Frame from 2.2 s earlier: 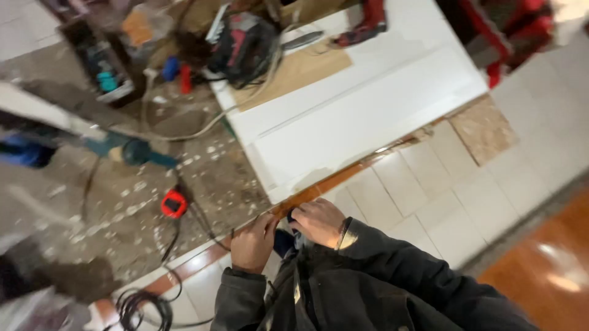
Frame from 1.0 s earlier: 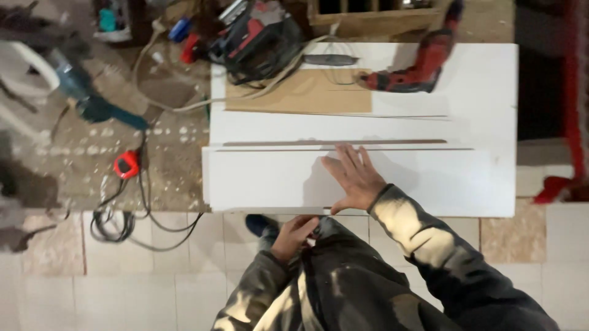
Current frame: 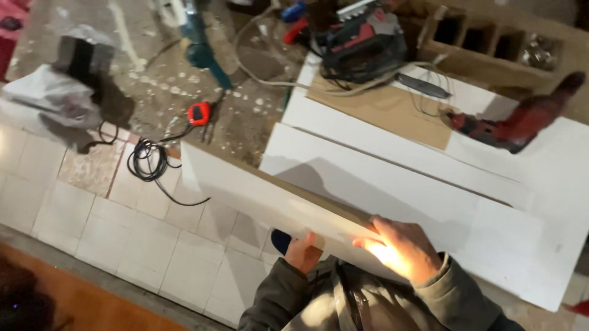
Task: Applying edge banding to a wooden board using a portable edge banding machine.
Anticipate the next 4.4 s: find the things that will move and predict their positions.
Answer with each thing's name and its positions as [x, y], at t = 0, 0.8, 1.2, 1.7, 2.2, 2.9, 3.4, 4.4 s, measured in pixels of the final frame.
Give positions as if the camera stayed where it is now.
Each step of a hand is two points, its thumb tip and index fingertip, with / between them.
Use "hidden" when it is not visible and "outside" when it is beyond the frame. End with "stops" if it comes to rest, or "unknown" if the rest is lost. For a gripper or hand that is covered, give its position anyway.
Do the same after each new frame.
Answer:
white laminated wooden board: [299, 211] [119, 217] [20, 199] outside outside outside outside outside
metal vise handle: hidden [147, 119] [147, 119] hidden hidden hidden [134, 138] [17, 67]
left hand: [309, 233]/[318, 220] [186, 229]/[211, 213] [100, 208]/[126, 191] [19, 128]/[35, 127] outside outside/[23, 54] [115, 112]/[132, 121] outside
right hand: [357, 245]/[373, 232] [187, 242]/[200, 229] [93, 215]/[97, 195] [15, 123]/[22, 111] outside outside outside outside

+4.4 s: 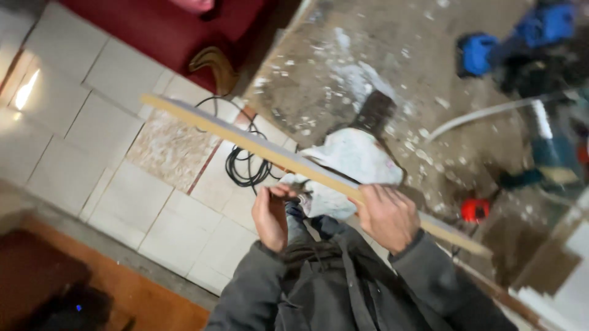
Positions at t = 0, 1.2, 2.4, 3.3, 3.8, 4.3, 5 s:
white laminated wooden board: [313, 172] [318, 185] [316, 177] stops
white floral cloth: [348, 170] [348, 170] [348, 170] [348, 170] [348, 170] [336, 171] [331, 193]
metal vise handle: [296, 191] hidden [276, 187] [319, 219] hidden hidden hidden
left hand: [257, 188]/[277, 195] [338, 208]/[346, 204] [268, 177]/[269, 176] [305, 224]/[315, 223] [311, 222]/[320, 217] [303, 203]/[309, 206] [299, 231]/[308, 219]
right hand: [354, 198]/[363, 193] [359, 210]/[366, 200] [357, 205]/[367, 197] [355, 202]/[364, 194] stops

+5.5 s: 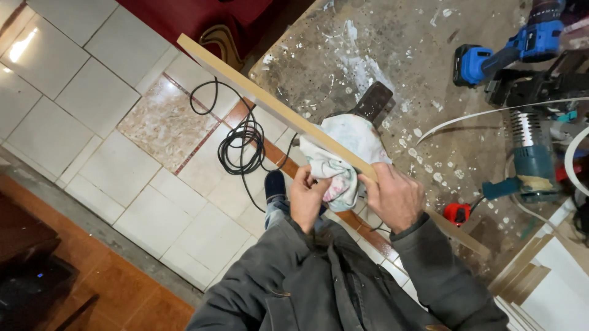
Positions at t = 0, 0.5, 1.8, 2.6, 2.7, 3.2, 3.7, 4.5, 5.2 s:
white laminated wooden board: [331, 147] [331, 146] [532, 147] [349, 133] [340, 133] [338, 131] [329, 138] [341, 158] [339, 164]
white floral cloth: [342, 161] [331, 172] [408, 86] [350, 124] [349, 124] [342, 130] [349, 123] [360, 137] [358, 130]
left hand: [329, 178]/[323, 165] [272, 181]/[307, 174] [402, 123]/[403, 123] [323, 176]/[323, 167] [326, 183]/[329, 170] [334, 208]/[337, 192] [328, 187]/[332, 191] [307, 181]/[303, 182] [307, 172]/[318, 174]
right hand: [362, 177]/[375, 171] [362, 179]/[375, 173] [526, 236]/[540, 248] [396, 191]/[414, 187] [388, 193]/[404, 187] [385, 192]/[402, 188] [380, 194]/[395, 190] [371, 191]/[384, 187] [368, 188]/[378, 183]

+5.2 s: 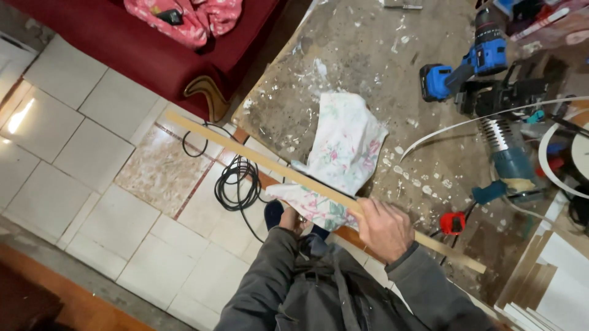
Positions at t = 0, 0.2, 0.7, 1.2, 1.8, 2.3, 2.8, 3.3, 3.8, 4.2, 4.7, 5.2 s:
metal vise handle: [302, 223] [294, 208] [329, 234] [310, 223] [279, 198] [328, 235] [308, 225] [303, 218] [309, 226] [303, 221] [309, 221] [302, 214]
left hand: [299, 199]/[309, 198] [277, 195]/[280, 195] [324, 241]/[328, 235] [340, 218]/[352, 219] [252, 191]/[264, 187] [372, 265]/[377, 261] [307, 212]/[314, 209] [277, 213]/[297, 219] [342, 230]/[344, 218] [288, 203]/[295, 201] [288, 195]/[288, 198] [284, 180]/[286, 180]
right hand: [353, 210]/[362, 204] [352, 208]/[363, 199] [353, 208]/[360, 199] [356, 209]/[363, 200] [361, 212]/[368, 203] [359, 213]/[364, 204] [357, 215]/[364, 204] [356, 213]/[364, 203] [357, 213]/[364, 203] [358, 215]/[365, 205] [365, 226]/[377, 208] [398, 277]/[405, 273]

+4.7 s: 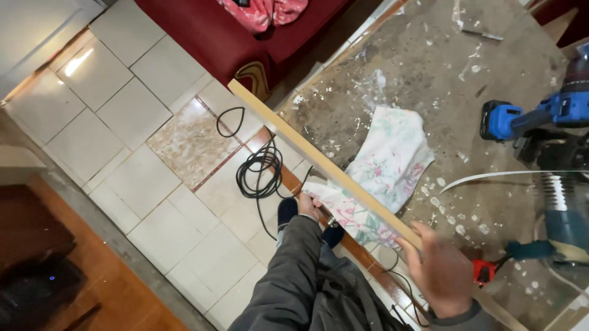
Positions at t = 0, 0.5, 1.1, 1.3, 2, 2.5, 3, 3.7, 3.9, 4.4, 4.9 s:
white laminated wooden board: [354, 191] [368, 191] [368, 191] [368, 191] [368, 191] [368, 191] [397, 246] [417, 230] [412, 224] [434, 229] [436, 229]
metal vise handle: [327, 219] [325, 210] [332, 202] [335, 199] [344, 188] hidden hidden hidden [333, 193] hidden hidden
left hand: [310, 189]/[310, 193] [309, 174]/[312, 174] [313, 166]/[318, 164] [310, 164]/[315, 160] [308, 165]/[300, 161] [419, 173]/[405, 168] [375, 193]/[349, 188] [394, 182]/[378, 184] [387, 179]/[370, 178] [398, 177]/[383, 178] [400, 178]/[389, 182]
right hand: [400, 242]/[417, 227] [422, 300]/[430, 298] [333, 226]/[340, 222] [348, 217]/[347, 205] [344, 198]/[334, 205] [331, 208]/[322, 211] [331, 203]/[328, 198] [304, 177]/[311, 173] [327, 192]/[338, 190] [371, 214]/[375, 217] [359, 203]/[371, 207]

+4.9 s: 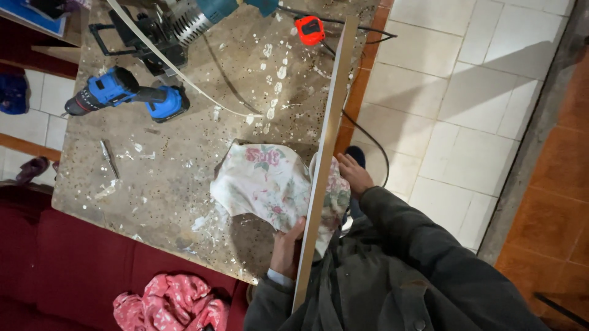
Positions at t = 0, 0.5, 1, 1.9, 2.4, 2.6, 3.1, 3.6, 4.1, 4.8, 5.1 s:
white laminated wooden board: [325, 161] [322, 151] [324, 168] [336, 188] [344, 214] [347, 211] [362, 203] [370, 127] [355, 178] stops
portable edge banding machine with white tape roll: [184, 28] [184, 28] [184, 28] [184, 28] [184, 28] [184, 28] [184, 28] [184, 28] outside outside outside
metal vise handle: hidden hidden hidden [352, 229] [376, 222] [376, 222] hidden hidden hidden hidden hidden
left hand: [301, 219]/[310, 221] [301, 216]/[311, 223] [304, 217]/[313, 229] [303, 271]/[287, 248] [346, 200]/[325, 215] [349, 197]/[332, 215] [391, 114]/[354, 129] [376, 81]/[324, 84] [270, 92]/[261, 108] [246, 19]/[250, 30] outside
right hand: [339, 177]/[334, 163] [329, 224]/[324, 220] [330, 234]/[329, 234] [348, 218]/[342, 212] [414, 180]/[406, 174] [424, 169]/[417, 165] [408, 114]/[404, 118] [357, 11]/[353, 8] [293, 10]/[296, 3] [335, 7]/[330, 6] [347, 7]/[342, 10]

